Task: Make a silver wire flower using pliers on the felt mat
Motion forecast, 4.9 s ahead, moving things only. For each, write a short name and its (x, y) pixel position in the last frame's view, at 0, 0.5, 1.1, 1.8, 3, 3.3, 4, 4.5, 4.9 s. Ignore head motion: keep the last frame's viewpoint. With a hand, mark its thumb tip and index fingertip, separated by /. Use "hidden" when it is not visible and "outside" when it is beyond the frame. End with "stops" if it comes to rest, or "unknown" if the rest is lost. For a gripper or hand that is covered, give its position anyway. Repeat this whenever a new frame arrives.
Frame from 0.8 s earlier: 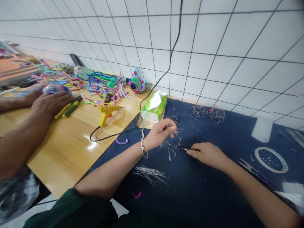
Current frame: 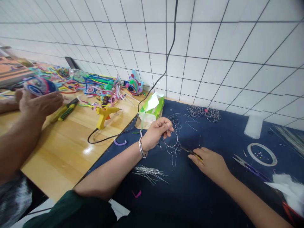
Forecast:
silver wire flower in progress: (171, 144) (172, 145) (176, 149) (180, 153) (180, 151) (179, 152) (180, 155) (181, 154) (181, 153)
yellow-handled pliers: (192, 153) (189, 151) (202, 145) (202, 146) (206, 144) (205, 144) (204, 145) (203, 145) (202, 144)
left hand: (172, 123)/(171, 127) (171, 122)/(171, 126) (178, 131)/(177, 134) (183, 137)/(182, 140) (179, 135)/(180, 138) (179, 135)/(180, 138) (182, 137)/(183, 140) stops
right hand: (192, 155)/(195, 154) (191, 156)/(194, 153) (202, 150)/(204, 146) (202, 150)/(204, 147) (205, 148)/(207, 144) (204, 148)/(207, 143) (203, 149)/(205, 144) stops

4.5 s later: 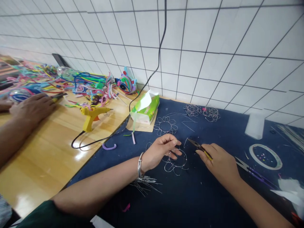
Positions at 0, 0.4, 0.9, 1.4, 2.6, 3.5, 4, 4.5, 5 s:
left hand: (177, 141)/(178, 144) (177, 140)/(178, 143) (176, 139)/(178, 142) (176, 139)/(177, 142) (175, 138)/(174, 142) (177, 140)/(176, 143) (176, 140)/(175, 142) (174, 137)/(173, 140) (176, 140)/(174, 142)

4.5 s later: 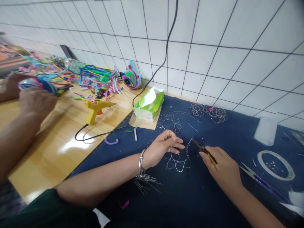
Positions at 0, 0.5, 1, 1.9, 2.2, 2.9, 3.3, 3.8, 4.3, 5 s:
silver wire flower in progress: (178, 158) (178, 161) (179, 164) (181, 164) (182, 165) (184, 168) (185, 169) (186, 166) stops
yellow-handled pliers: (204, 149) (201, 149) (199, 151) (198, 152) (196, 155) (198, 156) (198, 156) (200, 154) stops
bent silver wire petal piece: (190, 141) (187, 142) (184, 144) (188, 143) (184, 146) (186, 146) (186, 146) (190, 145) stops
left hand: (177, 137)/(176, 140) (180, 141)/(177, 143) (180, 143)/(179, 145) (179, 143)/(178, 145) (181, 145)/(179, 148) (183, 147)/(182, 149) (185, 149)/(183, 151) (183, 147)/(183, 150) stops
right hand: (203, 155)/(205, 149) (201, 155)/(205, 148) (200, 157)/(203, 149) (197, 158)/(197, 154) (195, 159)/(194, 156) (195, 158)/(195, 159) (195, 159)/(194, 159) (198, 157)/(197, 158) stops

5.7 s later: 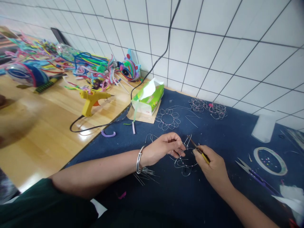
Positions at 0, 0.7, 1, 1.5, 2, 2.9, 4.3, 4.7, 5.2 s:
silver wire flower in progress: (185, 160) (184, 162) (185, 162) (186, 161) (187, 161) (186, 164) (183, 171) (183, 169) (182, 164)
yellow-handled pliers: (199, 150) (198, 152) (199, 147) (201, 145) (202, 150) (200, 145) (193, 146) stops
bent silver wire petal piece: (188, 139) (186, 141) (192, 138) (195, 135) (198, 135) (197, 135) (190, 136) stops
left hand: (183, 142)/(182, 145) (185, 144)/(184, 148) (183, 141)/(183, 146) (182, 139)/(183, 144) (183, 141)/(184, 146) (185, 145)/(185, 149) (187, 151)/(185, 154) (186, 151)/(185, 154) (185, 146)/(185, 149)
right hand: (196, 152)/(195, 153) (194, 153)/(193, 154) (197, 152)/(194, 151) (201, 151)/(196, 156) (204, 151)/(197, 158) (201, 151)/(196, 154) (194, 151)/(190, 156) (194, 152)/(190, 156) (196, 154)/(191, 156)

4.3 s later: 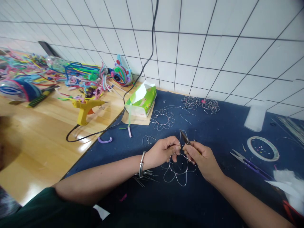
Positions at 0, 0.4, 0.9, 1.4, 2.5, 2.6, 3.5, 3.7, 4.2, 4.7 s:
silver wire flower in progress: (179, 167) (179, 165) (177, 161) (178, 165) (178, 158) (178, 159) (178, 166) (176, 168) (174, 163) (175, 166)
yellow-handled pliers: (187, 142) (187, 142) (188, 142) (190, 142) (198, 142) (198, 142) (192, 141) (190, 141) (193, 141) (194, 142)
bent silver wire petal piece: (183, 133) (183, 134) (184, 134) (186, 134) (193, 129) (193, 129) (185, 129) (183, 130) (187, 128) (189, 129)
left hand: (181, 147)/(180, 151) (180, 147)/(179, 151) (178, 143)/(179, 146) (181, 148)/(181, 151) (177, 140)/(177, 144) (177, 141)/(178, 145) (180, 151)/(179, 155) (180, 152)/(179, 156) (177, 148)/(177, 151) (178, 150)/(178, 153)
right hand: (188, 147)/(185, 152) (187, 148)/(184, 152) (189, 149)/(185, 152) (190, 148)/(187, 151) (192, 150)/(190, 146) (192, 149)/(191, 146) (185, 148)/(186, 144) stops

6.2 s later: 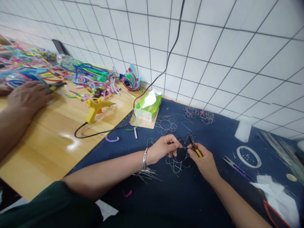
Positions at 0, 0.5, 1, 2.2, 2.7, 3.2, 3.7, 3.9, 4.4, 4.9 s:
yellow-handled pliers: (194, 147) (195, 147) (201, 144) (207, 150) (208, 155) (210, 161) stops
bent silver wire petal piece: (189, 137) (187, 138) (188, 137) (189, 144) (186, 142) (189, 144) (193, 147) (195, 140) (182, 145) (181, 145)
right hand: (190, 150)/(189, 149) (191, 149)/(190, 146) (202, 146)/(200, 141) (202, 156)/(208, 149) (190, 143)/(188, 143) (191, 143)/(187, 141) (195, 144)/(194, 147) (198, 141)/(195, 143) (189, 146)/(186, 149) (188, 147)/(187, 151)

